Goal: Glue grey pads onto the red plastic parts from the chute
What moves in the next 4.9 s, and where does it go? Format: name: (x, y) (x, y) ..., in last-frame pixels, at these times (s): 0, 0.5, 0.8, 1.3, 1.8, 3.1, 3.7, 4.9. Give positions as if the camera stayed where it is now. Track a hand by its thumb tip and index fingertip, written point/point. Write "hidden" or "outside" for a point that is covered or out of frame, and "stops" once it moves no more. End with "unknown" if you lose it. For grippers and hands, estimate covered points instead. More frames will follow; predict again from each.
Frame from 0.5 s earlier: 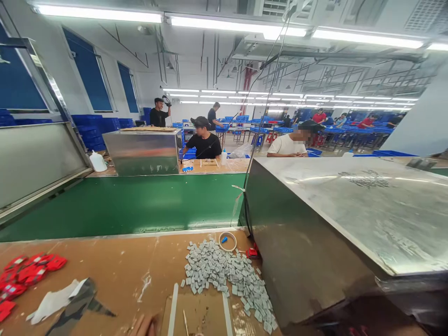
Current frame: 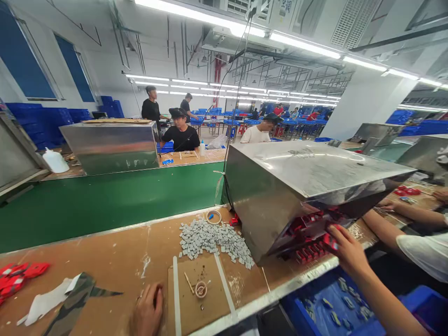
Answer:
handful of red plastic parts: hidden (266, 299) (154, 257) (153, 261) (161, 254) stops
red plastic part: hidden hidden hidden hidden (149, 290) (183, 318) (182, 314) (190, 317)
thin wooden glue stick: hidden hidden hidden hidden hidden hidden (210, 281) (197, 301)
left hand: (158, 289)/(163, 289) (150, 306)/(155, 306) (133, 317)/(142, 310) (138, 316)/(143, 314) (143, 321)/(139, 301) (192, 330)/(192, 312) (186, 317)/(188, 312) (192, 324)/(191, 313)

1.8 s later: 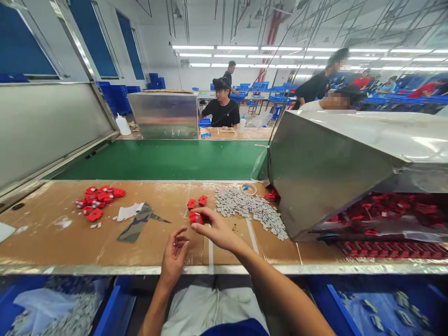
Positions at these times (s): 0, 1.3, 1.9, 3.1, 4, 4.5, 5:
red plastic part: (196, 218) (219, 247) (217, 247) (222, 252) stops
thin wooden glue stick: hidden hidden (242, 232) (231, 239) (230, 239) (241, 239) (241, 234)
left hand: (189, 238)/(185, 227) (227, 257)/(225, 248) (221, 248)/(221, 248) (224, 257)/(223, 250) stops
right hand: (190, 225)/(190, 212) (235, 254)/(228, 237) (242, 233)/(239, 233) (235, 241)/(236, 245) (235, 241)/(235, 244) (242, 236)/(241, 230) (251, 218)/(248, 220)

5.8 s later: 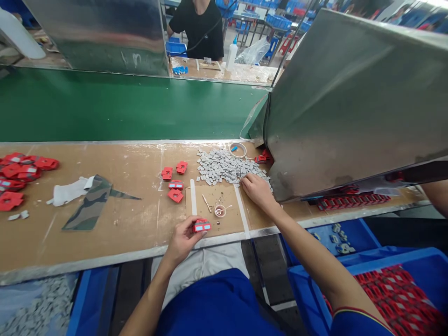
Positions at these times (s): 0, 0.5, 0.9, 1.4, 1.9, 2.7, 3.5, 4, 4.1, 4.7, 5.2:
red plastic part: (202, 226) (203, 227) (204, 233) (204, 237) (205, 236) (208, 239) stops
small grey pad: (242, 180) (243, 201) (241, 210) (210, 230) (208, 230) (211, 235) (210, 238) (215, 239) (215, 239) (211, 240) (211, 241)
left hand: (206, 231)/(204, 223) (206, 233)/(206, 219) (207, 240)/(206, 221) (208, 242)/(208, 229) (207, 238)/(208, 229) (212, 247)/(212, 231) (206, 252)/(207, 237) (204, 248)/(208, 243) (204, 248)/(207, 244) (199, 250)/(203, 246) (207, 253)/(214, 232)
right hand: (243, 181)/(240, 184) (244, 206)/(240, 210) (242, 210)/(240, 213) (209, 230)/(208, 233) (211, 230)/(211, 238) (214, 236)/(214, 241) (209, 251)/(210, 226) (208, 249)/(209, 231) (208, 249)/(209, 231) (203, 251)/(207, 235) (217, 246)/(213, 246)

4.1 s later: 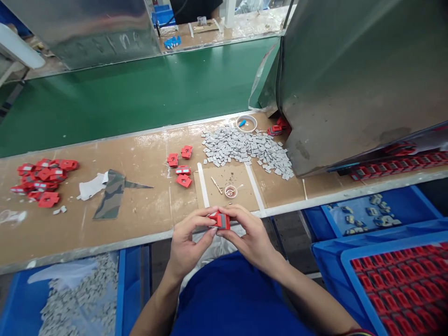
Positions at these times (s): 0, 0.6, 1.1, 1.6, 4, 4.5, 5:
red plastic part: (221, 220) (217, 221) (219, 222) (221, 226) (356, 175) hidden hidden
left hand: (214, 229)/(216, 225) (209, 232)/(212, 227) (217, 234)/(221, 213) (219, 235)/(228, 220) unknown
right hand: (218, 230)/(217, 213) (212, 233)/(214, 217) (227, 227)/(222, 227) (224, 229)/(230, 236) (347, 178)/(344, 172) unknown

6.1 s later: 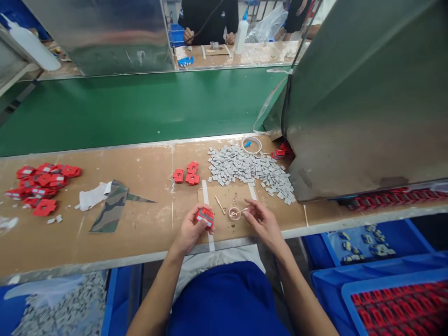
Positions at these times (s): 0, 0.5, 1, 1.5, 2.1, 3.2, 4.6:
red plastic part: (205, 217) (218, 225) (218, 225) (219, 225) (218, 225) (217, 224) (221, 236)
thin wooden glue stick: (242, 211) (241, 209) (243, 212) (229, 221) (244, 213) stops
small grey pad: hidden hidden hidden hidden hidden (248, 179) (225, 231)
left hand: (208, 219)/(209, 211) (222, 230)/(220, 222) (223, 228)/(220, 224) (223, 229)/(221, 225) (222, 228)/(220, 223) (221, 228)/(220, 222) (222, 238)/(224, 230)
right hand: (245, 212)/(243, 204) (244, 207)/(240, 208) (250, 210)/(250, 213) (231, 221)/(230, 223) (249, 214)/(248, 215) (250, 182)/(246, 183) (228, 230)/(230, 240)

